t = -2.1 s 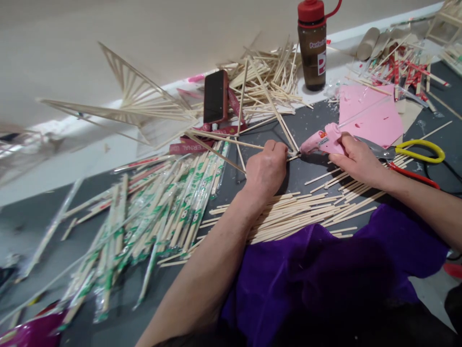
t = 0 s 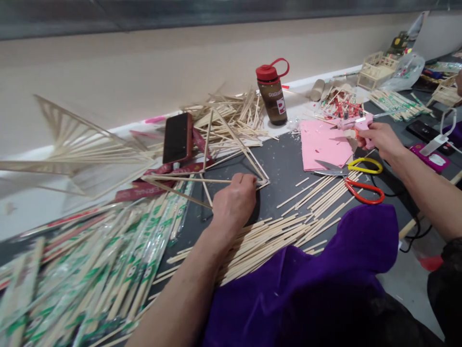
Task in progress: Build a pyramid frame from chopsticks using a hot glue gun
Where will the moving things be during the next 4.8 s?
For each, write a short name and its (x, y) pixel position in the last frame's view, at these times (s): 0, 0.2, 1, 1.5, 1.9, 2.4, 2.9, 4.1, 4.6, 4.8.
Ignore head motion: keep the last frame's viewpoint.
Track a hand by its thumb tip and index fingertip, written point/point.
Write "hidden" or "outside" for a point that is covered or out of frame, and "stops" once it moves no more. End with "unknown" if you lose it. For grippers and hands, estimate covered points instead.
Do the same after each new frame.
pink hot glue gun: (359, 124) (354, 131) (349, 134) stops
right hand: (355, 133)/(357, 135) (350, 135)/(356, 137) (275, 173)/(270, 177) (270, 176)/(268, 179) (267, 177)/(266, 182) (268, 178)/(266, 182) stops

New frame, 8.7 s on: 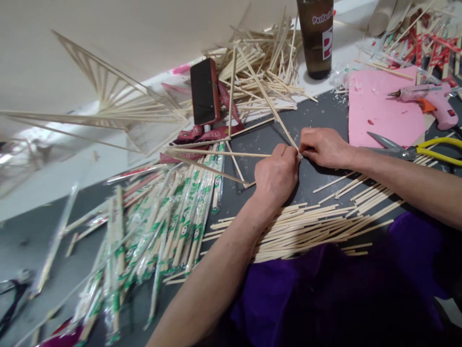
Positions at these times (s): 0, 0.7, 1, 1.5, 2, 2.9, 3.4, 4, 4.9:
right hand: (303, 151)/(301, 156) (303, 151)/(300, 155) (304, 151)/(301, 155) (304, 148)/(299, 152) (305, 149)/(297, 154) (304, 153)/(301, 157) (311, 142)/(304, 148) (305, 151)/(304, 156) (300, 151)/(297, 159)

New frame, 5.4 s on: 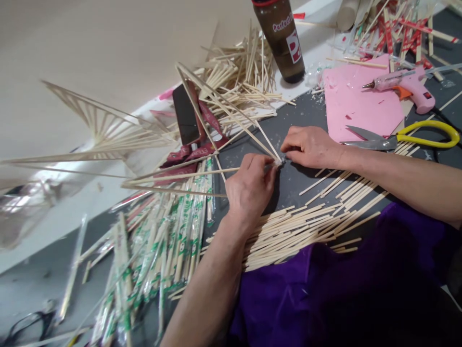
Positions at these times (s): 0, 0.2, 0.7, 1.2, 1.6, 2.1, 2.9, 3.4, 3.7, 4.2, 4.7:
chopstick pyramid frame with square base: (217, 141) (211, 140) (205, 139) (193, 136) (185, 137) (216, 147) stops
left hand: (275, 164)/(270, 164) (274, 163)/(268, 163) (274, 164)/(268, 164) (267, 162)/(262, 162) (262, 159)/(257, 159) (276, 166)/(272, 165) (271, 179)/(271, 177) (274, 164)/(277, 159) (273, 160)/(275, 157) stops
right hand: (288, 152)/(281, 156) (285, 159)/(281, 159) (284, 156)/(281, 162) (279, 166)/(280, 172) (288, 200)/(292, 206) (291, 145)/(293, 156) (286, 160)/(284, 157) (287, 157)/(284, 154) (284, 155)/(283, 155) (283, 154)/(284, 158) (283, 156)/(284, 161)

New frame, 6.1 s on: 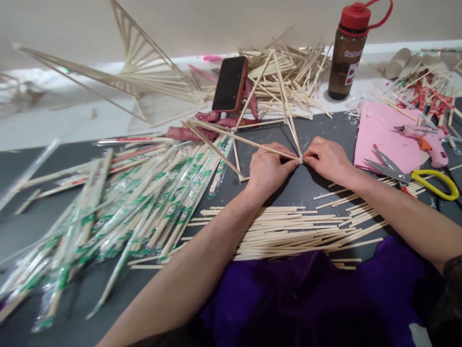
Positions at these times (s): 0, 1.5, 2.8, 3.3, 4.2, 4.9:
chopstick pyramid frame with square base: (253, 128) (238, 121) (226, 117) (261, 144) (265, 145) (269, 153)
left hand: (296, 160)/(296, 162) (299, 163)/(290, 158) (292, 163)/(287, 158) (315, 195)/(313, 197) (313, 198)/(311, 197) (312, 193)/(309, 192)
right hand: (305, 159)/(303, 163) (296, 160)/(301, 162) (310, 156)/(321, 166) (324, 122)/(319, 135) (323, 114)/(319, 134) (322, 133)/(319, 137)

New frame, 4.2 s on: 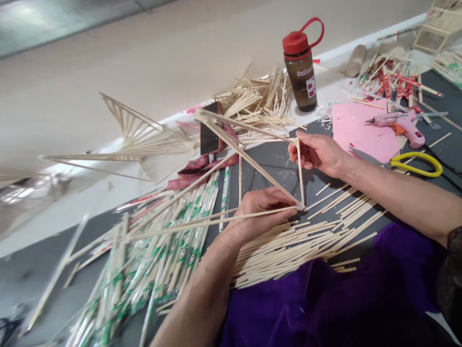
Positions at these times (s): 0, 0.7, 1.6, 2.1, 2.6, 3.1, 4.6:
chopstick pyramid frame with square base: (242, 176) (252, 180) (268, 168) (276, 157) (278, 159) (280, 160) (266, 166)
left hand: (300, 210)/(299, 210) (301, 204)/(299, 204) (288, 199)/(291, 186) (292, 191)/(297, 181) (288, 215)/(301, 208) (217, 233)/(213, 266) (262, 216)/(265, 217)
right hand: (291, 130)/(291, 150) (298, 145)/(296, 150) (298, 170)/(297, 170) (305, 169)/(305, 167) unknown

